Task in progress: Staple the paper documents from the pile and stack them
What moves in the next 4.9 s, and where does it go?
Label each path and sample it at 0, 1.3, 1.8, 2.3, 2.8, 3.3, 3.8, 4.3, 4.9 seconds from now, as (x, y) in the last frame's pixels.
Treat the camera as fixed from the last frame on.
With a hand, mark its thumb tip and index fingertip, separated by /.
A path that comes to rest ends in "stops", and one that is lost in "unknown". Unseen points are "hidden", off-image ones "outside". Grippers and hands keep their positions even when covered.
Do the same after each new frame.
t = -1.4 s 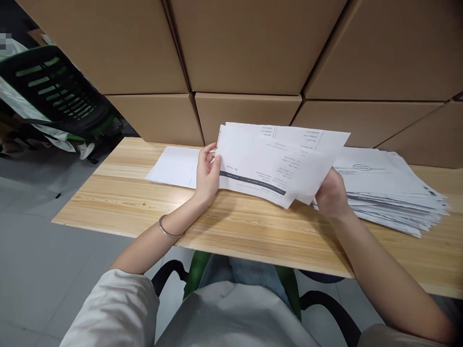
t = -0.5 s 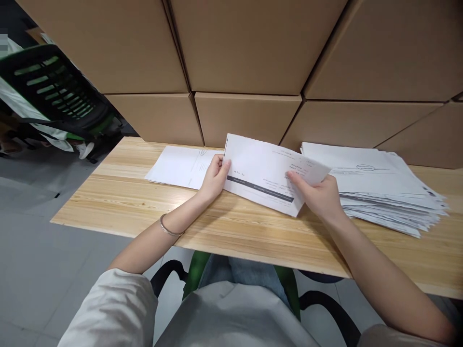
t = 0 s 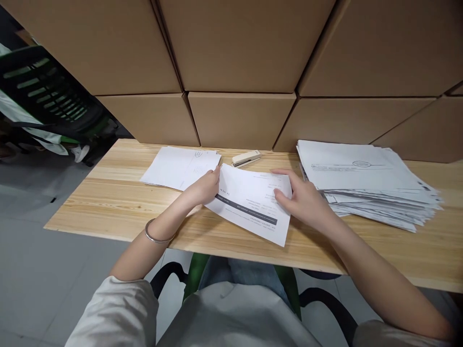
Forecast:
paper set with black stripe: (252, 200) (255, 202) (234, 194) (298, 148) (349, 166) stops
paper set with sparse text: hidden hidden hidden hidden hidden hidden (208, 155) (257, 192) (254, 196)
left hand: (218, 180)/(222, 172) (225, 176)/(231, 167) (212, 168)/(219, 154) (213, 152)/(213, 140) (217, 171)/(198, 162) (213, 169)/(203, 171) (202, 146)/(207, 157) (215, 162)/(204, 157) (212, 169)/(205, 171)
right hand: (276, 191)/(271, 173) (236, 177)/(230, 161) (211, 209)/(219, 167) (301, 170)/(280, 148) (345, 178)/(319, 161) (331, 180)/(318, 167) (297, 168)/(290, 160) (275, 187)/(275, 193) (272, 191)/(271, 198)

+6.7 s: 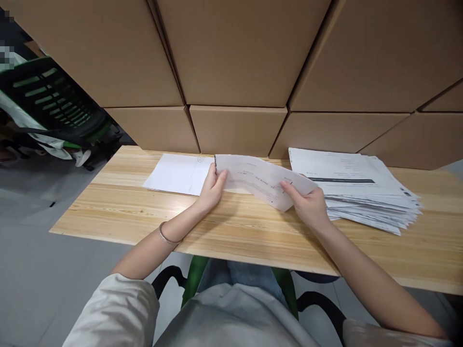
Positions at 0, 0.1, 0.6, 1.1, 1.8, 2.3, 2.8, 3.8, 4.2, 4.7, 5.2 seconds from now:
paper set with sparse text: (259, 179) (259, 182) (242, 207) (244, 205) (249, 207) (242, 203) (262, 167) (335, 173) (341, 175) stops
paper set with printed paragraphs: hidden hidden hidden hidden hidden hidden hidden (200, 173) (246, 171) (260, 182) (262, 183)
left hand: (227, 169)/(226, 166) (225, 168)/(224, 166) (218, 178)/(218, 171) (220, 178)/(223, 176) (226, 177)/(228, 171) (218, 177)/(220, 176) (210, 154)/(212, 161) (203, 165)/(203, 172) (211, 157)/(213, 162) (215, 175)/(201, 168) (213, 175)/(203, 168)
right hand: (281, 181)/(278, 177) (285, 181)/(279, 184) (273, 197)/(264, 182) (271, 197)/(266, 182) (238, 181)/(230, 167) (231, 193)/(233, 163) (263, 189)/(245, 172) (314, 178)/(304, 171) (271, 177)/(263, 171) (284, 179)/(283, 184) (285, 179)/(284, 183)

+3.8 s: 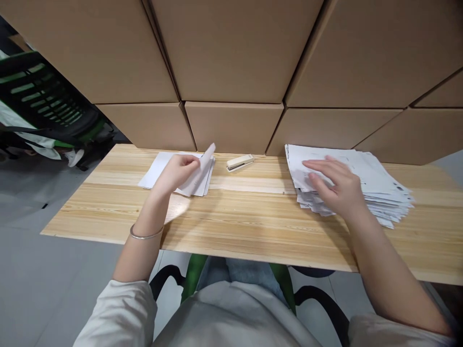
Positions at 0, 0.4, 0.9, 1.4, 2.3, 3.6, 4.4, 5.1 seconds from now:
paper set with printed paragraphs: (197, 171) (242, 168) (257, 179) (259, 180) (259, 180) (259, 167) (256, 176) (246, 205)
left hand: (199, 163)/(200, 170) (208, 154)/(210, 160) (212, 173)/(198, 166) (210, 173)/(200, 166) (209, 175)/(200, 168) (219, 162)/(209, 148) (223, 168)/(220, 166) (223, 183)/(224, 173)
right hand: (310, 174)/(300, 167) (268, 173)/(260, 168) (280, 175)/(280, 181) (282, 176)/(281, 180) (282, 176)/(281, 180) (291, 175)/(286, 167) (281, 173)/(284, 162) (273, 189)/(267, 167)

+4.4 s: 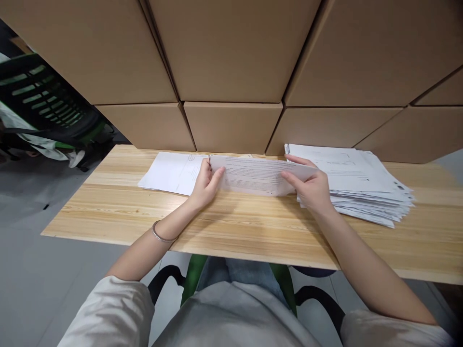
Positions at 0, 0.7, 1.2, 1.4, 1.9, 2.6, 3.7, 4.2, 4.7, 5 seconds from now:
paper set with printed paragraphs: (255, 175) (246, 204) (243, 200) (243, 202) (245, 203) (233, 192) (327, 168) stops
paper set with printed paragraphs: hidden hidden hidden hidden hidden hidden hidden (238, 159) (253, 175) (254, 175)
left hand: (222, 168)/(219, 166) (222, 183)/(223, 173) (224, 179)/(227, 172) (226, 178)/(229, 171) (226, 178)/(228, 170) (216, 172)/(213, 169) (209, 175)/(202, 171) (206, 152)/(205, 158) (212, 174)/(200, 169) (202, 170)/(200, 174)
right hand: (281, 172)/(284, 162) (272, 188)/(267, 167) (273, 181)/(275, 160) (245, 180)/(236, 162) (232, 182)/(227, 166) (217, 217)/(220, 183) (307, 172)/(300, 164) (260, 172)/(253, 164) (276, 174)/(281, 186) (277, 173)/(285, 187)

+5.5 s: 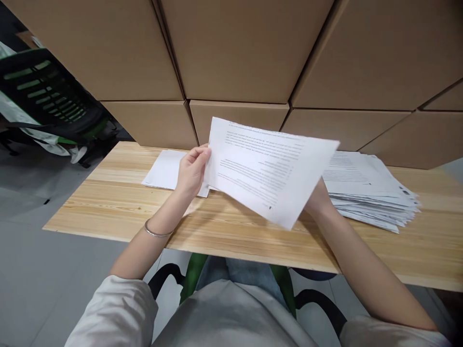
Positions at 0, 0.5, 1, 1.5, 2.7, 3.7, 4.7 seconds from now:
paper set with printed paragraphs: (264, 172) (258, 169) (257, 172) (240, 204) (248, 203) (335, 161) (337, 171)
left hand: (210, 149)/(209, 156) (216, 156)/(211, 151) (226, 164)/(227, 162) (218, 177)/(217, 169) (228, 177)/(229, 175) (216, 172)/(201, 167) (214, 150)/(216, 155)
right hand: (283, 173)/(283, 179) (280, 176)/(279, 175) (284, 171)/(280, 167) (267, 194)/(258, 172) (238, 184)/(230, 166) (334, 175)/(313, 158) (267, 173)/(265, 169)

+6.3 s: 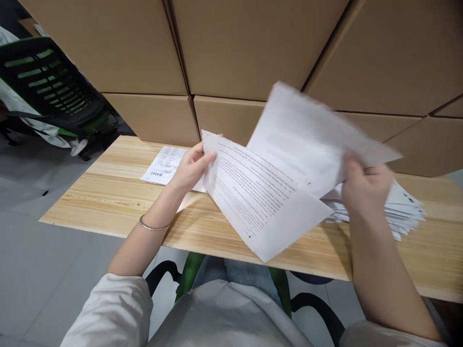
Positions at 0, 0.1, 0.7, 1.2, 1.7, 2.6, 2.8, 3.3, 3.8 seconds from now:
paper set with printed paragraphs: (271, 183) (264, 188) (260, 174) (257, 171) (257, 195) (253, 204) (252, 205) (247, 203) (309, 160)
cream stapler: (249, 159) (249, 159) (249, 159) (249, 159) (249, 159) (250, 160) (248, 162) (240, 163) (240, 163)
left hand: (216, 154)/(220, 146) (220, 154)/(222, 146) (227, 163)/(227, 154) (230, 167)/(229, 161) (229, 174)/(229, 162) (230, 176)/(232, 171) (230, 176)/(232, 168) (225, 181)/(228, 179) (229, 164)/(234, 162)

